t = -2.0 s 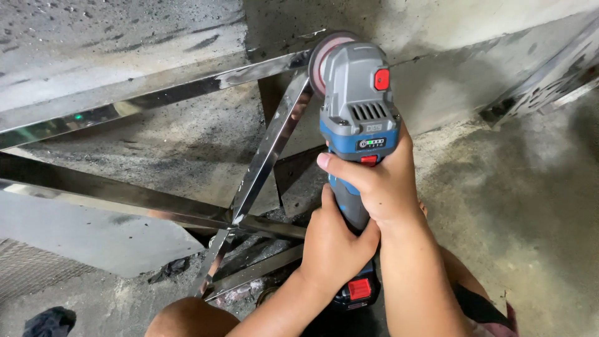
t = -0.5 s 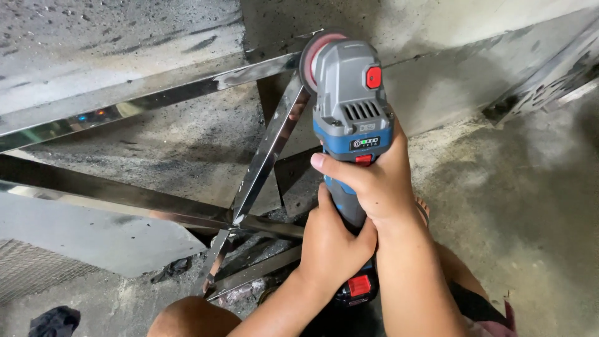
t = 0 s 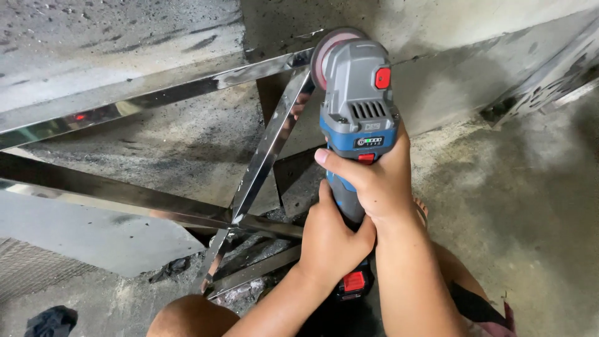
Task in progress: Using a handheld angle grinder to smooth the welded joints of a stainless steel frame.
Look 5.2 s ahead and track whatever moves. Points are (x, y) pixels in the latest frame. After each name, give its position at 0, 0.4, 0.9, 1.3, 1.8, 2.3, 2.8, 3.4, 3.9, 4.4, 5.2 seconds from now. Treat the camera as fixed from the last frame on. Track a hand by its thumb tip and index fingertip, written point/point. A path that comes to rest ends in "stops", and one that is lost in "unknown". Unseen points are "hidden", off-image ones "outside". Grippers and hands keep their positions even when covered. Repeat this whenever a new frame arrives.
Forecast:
left hand: (374, 211)/(345, 195) (376, 211)/(344, 189) (369, 207)/(344, 192) (375, 212)/(346, 192) (376, 212)/(348, 189) (373, 211)/(349, 194) (370, 212)/(344, 187) (371, 212)/(344, 190) (374, 210)/(349, 197) (380, 213)/(350, 194) (386, 215)/(356, 198)
right hand: (319, 153)/(346, 113) (318, 160)/(349, 115) (319, 154)/(346, 126) (323, 157)/(347, 121) (321, 158)/(355, 115) (329, 148)/(365, 111) (315, 157)/(352, 116) (315, 158)/(352, 117) (329, 151)/(362, 114) (326, 159)/(355, 120) (332, 162)/(364, 121)

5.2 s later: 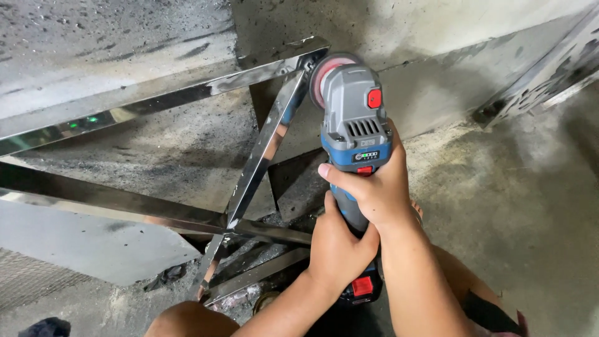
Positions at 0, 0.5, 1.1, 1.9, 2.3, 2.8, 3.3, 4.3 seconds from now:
blue and gray cordless angle grinder: (356, 166) (348, 173) (344, 175) (346, 177) (348, 170) (358, 167) (355, 168) (335, 181)
left hand: (379, 217)/(350, 200) (377, 220)/(346, 194) (376, 221)/(345, 193) (378, 225)/(344, 199) (374, 220)/(344, 204) (379, 219)/(345, 204) (373, 220)/(343, 202) (353, 234)/(320, 221)
right hand: (324, 165)/(355, 124) (318, 174)/(345, 124) (314, 177)/(338, 129) (315, 182)/(337, 135) (317, 171)/(347, 131) (325, 165)/(353, 128) (321, 163)/(347, 127) (302, 179)/(318, 157)

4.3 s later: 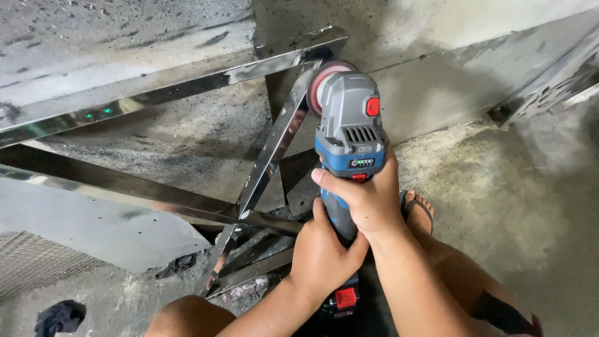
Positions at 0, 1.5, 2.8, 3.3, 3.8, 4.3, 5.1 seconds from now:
blue and gray cordless angle grinder: (349, 174) (373, 108) (343, 140) (341, 142) (336, 139) (345, 139) (331, 146)
left hand: (365, 227)/(332, 214) (367, 177)/(347, 159) (361, 197)/(348, 167) (362, 193)/(348, 166) (353, 193)/(341, 171) (357, 194)/(345, 167) (353, 197)/(343, 181)
right hand: (317, 170)/(333, 149) (336, 98)/(354, 89) (303, 142)/(346, 96) (302, 144)/(342, 97) (295, 141)/(340, 98) (303, 135)/(344, 97) (291, 147)/(330, 100)

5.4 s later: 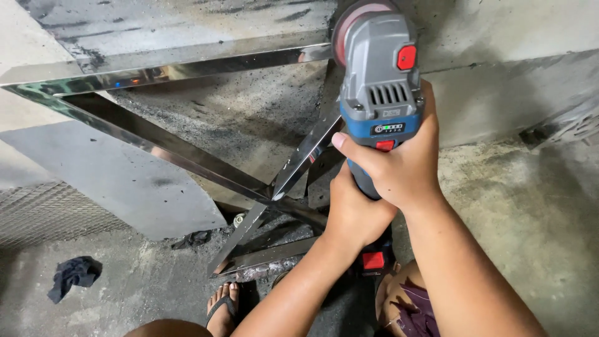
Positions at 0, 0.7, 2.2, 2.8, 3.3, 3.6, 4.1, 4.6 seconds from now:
blue and gray cordless angle grinder: (379, 138) (377, 138) (360, 142) (373, 140) (364, 149) (380, 147) (405, 139) (409, 142)
left hand: (397, 186)/(383, 164) (394, 188)/(382, 164) (386, 181)/(380, 157) (395, 185)/(383, 160) (392, 186)/(385, 165) (402, 192)/(393, 158) (412, 193)/(398, 172) (413, 195)/(397, 172)
right hand: (340, 135)/(390, 83) (336, 136)/(382, 86) (322, 145)/(378, 96) (334, 142)/(390, 88) (330, 153)/(376, 89) (345, 148)/(393, 94) (369, 134)/(420, 93) (373, 135)/(423, 96)

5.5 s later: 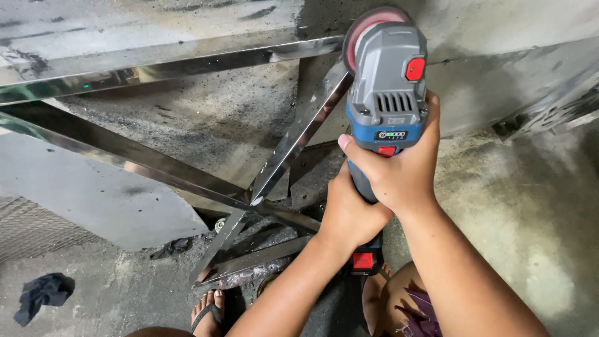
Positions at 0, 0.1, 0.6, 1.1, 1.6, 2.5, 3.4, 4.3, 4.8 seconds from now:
blue and gray cordless angle grinder: (381, 144) (378, 146) (380, 147) (370, 152) (378, 148) (357, 155) (358, 155) (349, 150) (340, 158)
left hand: (394, 193)/(379, 167) (394, 193)/(378, 164) (394, 195)/(382, 167) (391, 195)/(377, 166) (391, 196)/(376, 172) (383, 189)/(374, 160) (383, 191)/(374, 162) (377, 187)/(364, 161) (376, 182)/(369, 154)
right hand: (345, 136)/(399, 93) (344, 141)/(395, 92) (346, 141)/(402, 91) (337, 149)/(379, 99) (344, 142)/(392, 95) (324, 153)/(370, 96) (325, 154)/(372, 94) (311, 151)/(359, 90) (306, 161)/(349, 93)

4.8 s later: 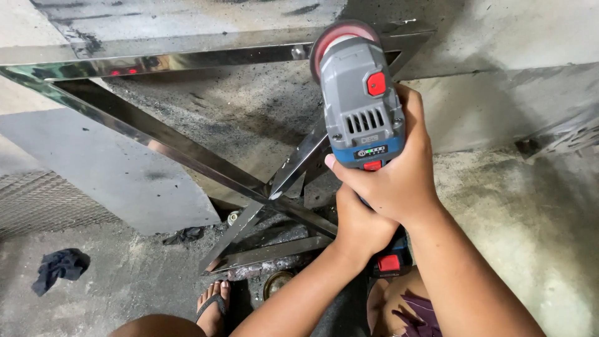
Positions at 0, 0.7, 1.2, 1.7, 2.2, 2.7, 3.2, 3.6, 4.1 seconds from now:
blue and gray cordless angle grinder: (368, 158) (364, 156) (364, 158) (369, 156) (379, 158) (369, 161) (399, 161) (415, 155) (411, 155)
left hand: (402, 185)/(396, 158) (400, 189)/(394, 164) (405, 188)/(399, 164) (404, 186)/(399, 160) (405, 181)/(400, 156) (409, 187)/(405, 163) (422, 195)/(416, 168) (428, 202)/(415, 177) (424, 200)/(412, 179)
right hand: (334, 158)/(384, 94) (332, 156)/(375, 97) (333, 158)/(374, 92) (335, 156)/(380, 92) (347, 158)/(388, 98) (339, 161)/(381, 94) (365, 157)/(411, 102) (381, 146)/(436, 99) (379, 145)/(432, 100)

